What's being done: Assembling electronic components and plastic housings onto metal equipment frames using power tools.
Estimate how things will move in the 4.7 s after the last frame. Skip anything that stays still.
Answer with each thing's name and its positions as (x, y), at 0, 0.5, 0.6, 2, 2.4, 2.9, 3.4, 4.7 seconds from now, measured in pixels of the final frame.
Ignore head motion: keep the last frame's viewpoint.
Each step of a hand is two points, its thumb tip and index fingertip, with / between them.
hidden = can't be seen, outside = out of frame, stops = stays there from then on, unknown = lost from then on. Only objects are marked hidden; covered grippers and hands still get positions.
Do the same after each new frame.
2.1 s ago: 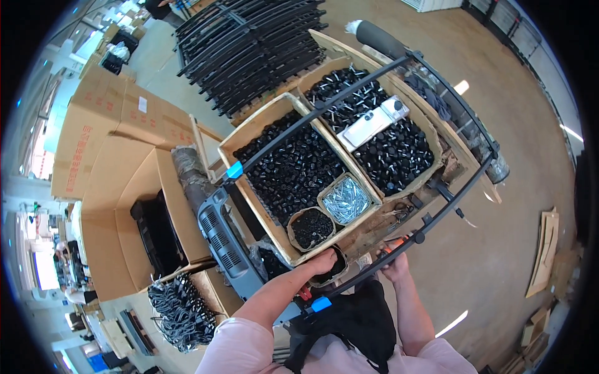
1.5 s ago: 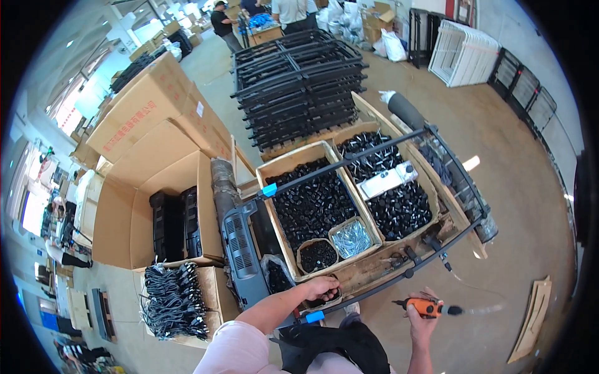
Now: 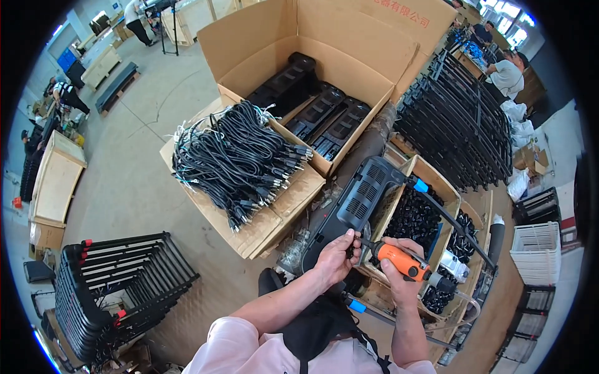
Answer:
orange pneumatic screwdriver: (402, 262) (379, 213) (381, 212) (366, 206) (364, 203) (400, 269) (389, 324) (359, 315)
handful of small black screws: (351, 251) hidden hidden hidden hidden hidden (335, 307) hidden
left hand: (350, 230)/(358, 237) (323, 226)/(332, 223) (323, 218)/(330, 216) (327, 221)/(329, 219) (339, 253)/(347, 259) (348, 268)/(353, 269) (337, 290)/(343, 295) (329, 300)/(334, 305)
right hand: (384, 263)/(400, 242) (363, 215)/(373, 196) (363, 214)/(375, 195) (349, 209)/(353, 196) (348, 208)/(352, 194) (385, 272)/(397, 250) (373, 327)/(385, 309) (346, 315)/(352, 303)

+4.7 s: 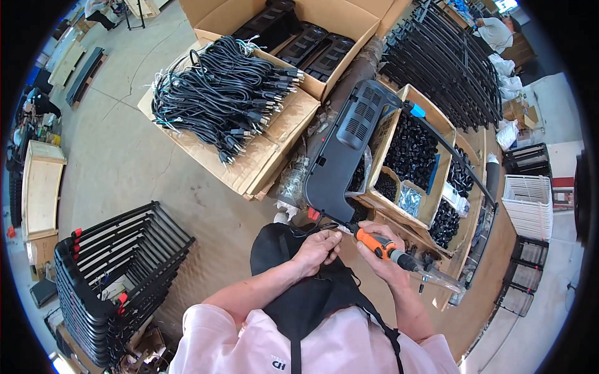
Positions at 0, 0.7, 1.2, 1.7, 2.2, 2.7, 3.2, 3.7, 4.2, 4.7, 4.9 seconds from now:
orange pneumatic screwdriver: (376, 244) (386, 247) (380, 247) (353, 231) (350, 228) (369, 226) (373, 210) (350, 174) (345, 176) (377, 184) (406, 178)
handful of small black screws: hidden (330, 244) (329, 239) (330, 240) (325, 232) (320, 225) (327, 214) (326, 207) (325, 200) (324, 193) (345, 181)
left hand: (339, 234)/(343, 239) (333, 225)/(341, 230) (330, 219)/(340, 223) (326, 222)/(338, 227) (325, 221)/(331, 226) (317, 205)/(326, 210) (322, 193)/(334, 196) (330, 198)/(341, 204) (320, 197)/(330, 202) (323, 171)/(330, 178) (345, 161)/(353, 165)
right hand: (362, 246)/(367, 230) (366, 248)/(375, 229) (361, 250)/(369, 228) (341, 234)/(346, 213) (334, 233)/(337, 216) (350, 233)/(357, 207) (353, 216)/(359, 190) (332, 182)/(337, 159) (327, 183)/(329, 167) (357, 191)/(368, 163) (386, 184)/(399, 158)

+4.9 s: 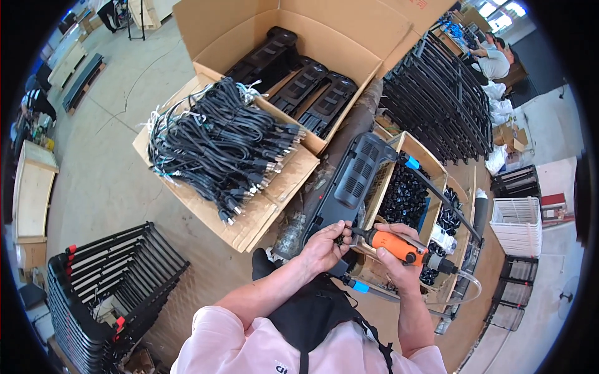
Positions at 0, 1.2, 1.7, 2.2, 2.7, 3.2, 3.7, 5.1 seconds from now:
orange pneumatic screwdriver: (398, 248) (427, 151) (425, 148) (430, 150) (433, 148) (421, 134) (409, 129) (409, 140)
handful of small black screws: (340, 239) hidden (389, 187) (389, 175) (387, 166) (391, 167) hidden (368, 164)
left hand: (341, 220)/(348, 224) (395, 186)/(397, 191) (390, 172)/(394, 175) (383, 158)/(392, 161) (382, 150)/(389, 151) (383, 151)/(393, 156) (384, 166)/(389, 165) (359, 148)/(368, 149)
right hand: (379, 253)/(393, 229) (417, 153)/(420, 141) (414, 152)/(416, 143) (419, 152)/(421, 139) (421, 151)/(424, 135) (409, 137)/(412, 123) (397, 136)/(399, 125) (397, 146)/(398, 126)

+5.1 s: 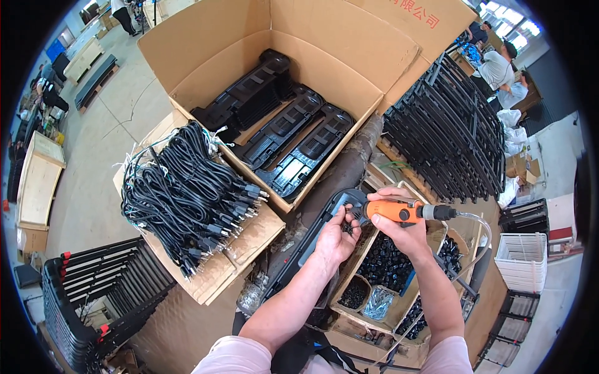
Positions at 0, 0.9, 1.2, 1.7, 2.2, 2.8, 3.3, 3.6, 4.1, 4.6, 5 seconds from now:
orange pneumatic screwdriver: (394, 211) (364, 198) (372, 199) (434, 352) (428, 346) (408, 286) (403, 273) stops
small black plastic feet: hidden hidden hidden hidden hidden hidden (370, 268) (371, 288) (354, 303) (347, 314) (330, 311)
left hand: (340, 207)/(350, 208) (332, 282)/(342, 282) (316, 281)/(328, 286) (335, 321)/(335, 325) (338, 322)/(332, 316) (360, 267)/(362, 260) (371, 265)/(376, 263) (371, 284)/(374, 283) (357, 303)/(358, 299) (344, 312)/(346, 308) (326, 307)/(331, 309)
right hand: (376, 219)/(382, 193) (348, 207)/(351, 192) (356, 208)/(365, 184) (419, 350)/(441, 333) (420, 344)/(434, 331) (402, 283)/(409, 274) (368, 297)/(373, 291) (369, 295)/(371, 294) (378, 293)/(376, 298) (356, 316)/(355, 310) (332, 320)/(334, 310)

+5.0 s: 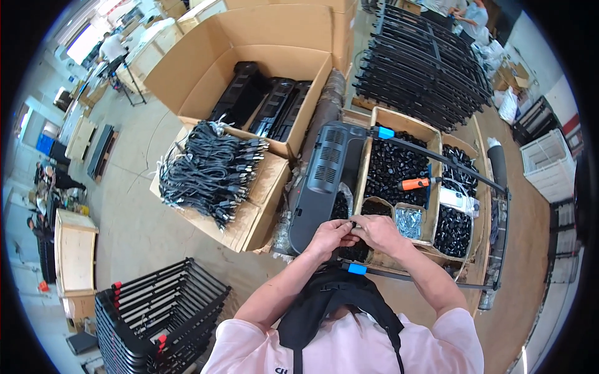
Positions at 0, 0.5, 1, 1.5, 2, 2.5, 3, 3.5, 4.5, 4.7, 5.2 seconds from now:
small black plastic feet: (354, 225) (328, 228) (302, 231) (329, 213) (335, 210) hidden hidden hidden hidden hidden hidden
left hand: (350, 224)/(356, 227) (303, 238)/(314, 241) (301, 231)/(308, 227) (324, 216)/(332, 214) (330, 209)/(340, 211) (321, 181)/(335, 184) (326, 208)/(338, 209) (340, 211)/(347, 213) (368, 204)/(370, 207) (371, 199)/(372, 204) (380, 202)/(385, 205)
right hand: (356, 230)/(355, 221) (304, 217)/(304, 207) (309, 206)/(310, 199) (325, 194)/(324, 193) (331, 197)/(334, 196) (328, 171)/(326, 162) (320, 149)/(319, 143) (317, 151)/(320, 142) (369, 224)/(367, 223) (378, 214)/(378, 214) (406, 205)/(407, 202)

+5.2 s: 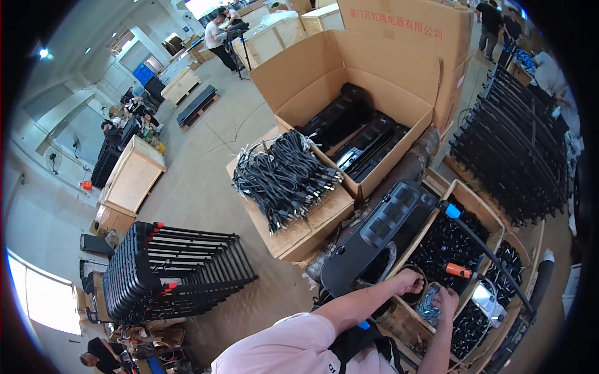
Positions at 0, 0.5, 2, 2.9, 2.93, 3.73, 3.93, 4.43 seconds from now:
orange pneumatic screwdriver: (458, 271) (448, 263) (408, 226) (398, 180) (398, 180) (387, 170) (387, 170) (386, 194)
left hand: (420, 273)/(423, 278) (418, 284)/(422, 291) (391, 229)/(398, 232) (395, 236)/(402, 243) (394, 237)/(401, 244) (383, 236)/(392, 240) (386, 229)/(394, 233) (385, 215)/(392, 217)
right hand: (441, 286)/(444, 284) (452, 264)/(462, 262) (416, 245)/(434, 231) (407, 197)/(420, 185) (406, 196)/(419, 184) (396, 187)/(403, 176) (397, 186)/(405, 175) (400, 214)/(414, 198)

